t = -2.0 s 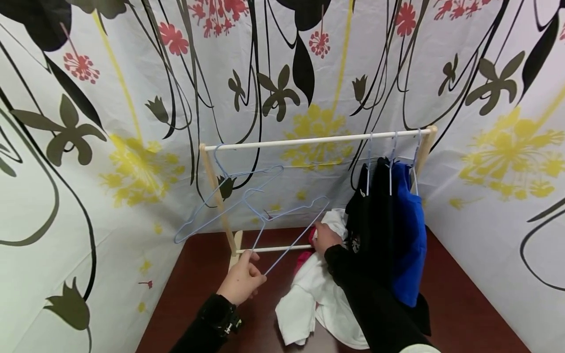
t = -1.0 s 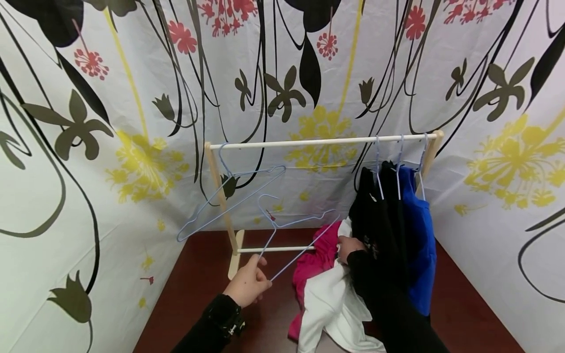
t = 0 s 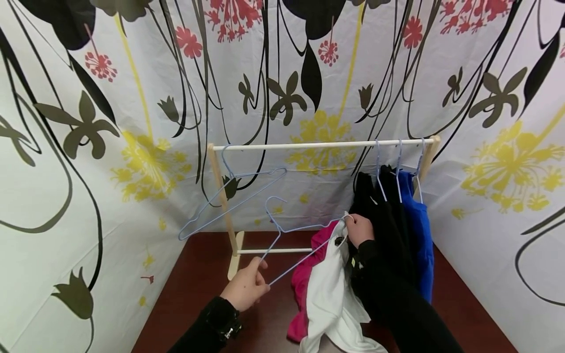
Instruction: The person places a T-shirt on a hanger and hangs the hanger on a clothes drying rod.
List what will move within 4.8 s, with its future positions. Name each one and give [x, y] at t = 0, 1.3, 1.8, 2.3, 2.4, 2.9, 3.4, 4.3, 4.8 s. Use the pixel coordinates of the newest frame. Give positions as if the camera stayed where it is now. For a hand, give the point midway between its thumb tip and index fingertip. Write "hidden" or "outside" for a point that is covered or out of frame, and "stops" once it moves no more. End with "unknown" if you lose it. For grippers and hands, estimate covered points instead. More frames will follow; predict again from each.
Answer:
white T-shirt: [332, 292] [330, 295] [326, 291] [328, 293] [328, 294] [327, 294] [327, 294] [317, 291] [317, 293]
light blue wire hanger: [290, 237] [300, 235] [303, 230] [312, 227] [315, 227] [321, 229] [330, 229] [331, 227] [321, 228]
left hand: [271, 278] [283, 271] [292, 269] [303, 271] [304, 271] [302, 273] [294, 288] [286, 269] [303, 264]
right hand: [350, 219] [327, 219] [309, 224] [311, 224] [314, 223] [321, 220] [334, 215] [333, 216] [321, 224]

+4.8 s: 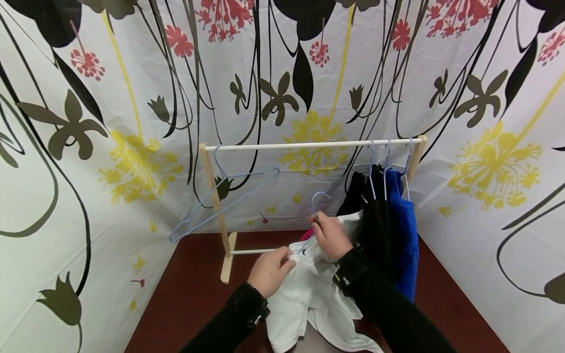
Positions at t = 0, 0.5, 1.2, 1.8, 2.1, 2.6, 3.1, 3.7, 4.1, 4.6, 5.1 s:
white T-shirt: [311, 291] [310, 292] [310, 290] [306, 286] [312, 278] [330, 294] [338, 274] [348, 262] [349, 265] [340, 270] [351, 249]
light blue wire hanger: [314, 227] [314, 228] [308, 233] [296, 232] [300, 214] [339, 184] [345, 163] [353, 171] stops
left hand: [296, 263] [300, 261] [286, 261] [277, 263] [290, 251] [336, 236] [352, 205] [364, 203] [364, 206] [342, 214] [306, 219]
right hand: [314, 223] [313, 224] [329, 225] [353, 215] [347, 210] [338, 194] [352, 174] [360, 177] [362, 180] [356, 179] [311, 191]

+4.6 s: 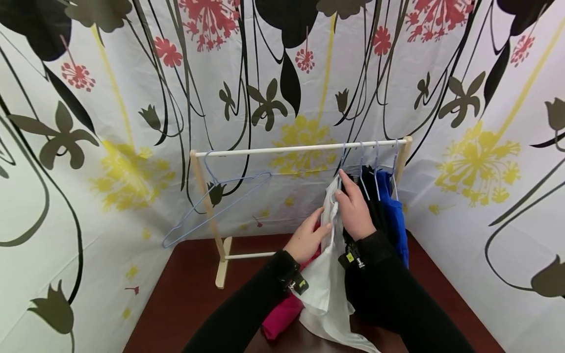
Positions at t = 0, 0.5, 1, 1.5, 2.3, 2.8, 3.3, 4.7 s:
white T-shirt: [328, 270] [333, 241] stops
pink T-shirt: [284, 312] [284, 312] [284, 312] [284, 312] [284, 312] [284, 312] [284, 312] [293, 278]
light blue wire hanger: [217, 197] [217, 197] [217, 197] [220, 193] [233, 190] [225, 184] [231, 207] [273, 233]
left hand: [330, 214] [295, 221] [227, 214] [204, 222] [219, 221] [216, 222] [231, 246] [262, 274]
right hand: [342, 180] [297, 192] [288, 231] [307, 245] [312, 251] [317, 252] [303, 250] [316, 258]

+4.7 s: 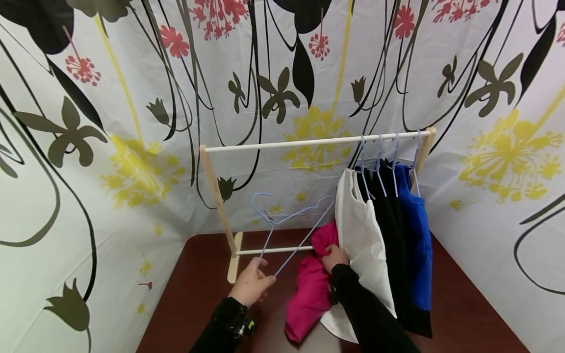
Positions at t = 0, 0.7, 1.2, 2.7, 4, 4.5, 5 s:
light blue wire hanger: [285, 230] [285, 233] [287, 235] [292, 241] [302, 238] [315, 236] [315, 236]
left hand: [274, 273] [273, 274] [274, 275] [272, 275] [288, 265] [285, 264] [312, 270]
right hand: [329, 256] [333, 248] [343, 250] [337, 214] [306, 235] [314, 220] [315, 217]

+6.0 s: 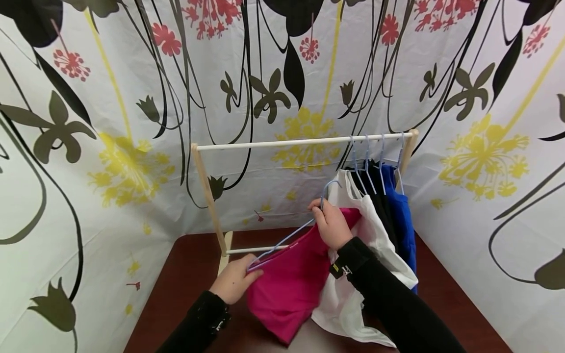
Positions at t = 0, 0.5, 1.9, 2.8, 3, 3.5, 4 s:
pink T-shirt: [291, 282] [283, 283] [286, 280] [284, 277] [283, 277] [295, 262] [313, 257]
light blue wire hanger: [313, 223] [312, 219] [290, 229] [296, 218] [293, 214] [300, 181] [316, 170]
left hand: [264, 272] [253, 264] [273, 252] [263, 267] [262, 260] [284, 237] [313, 218]
right hand: [314, 208] [314, 206] [310, 228] [322, 212] [328, 208] [318, 181] [316, 174]

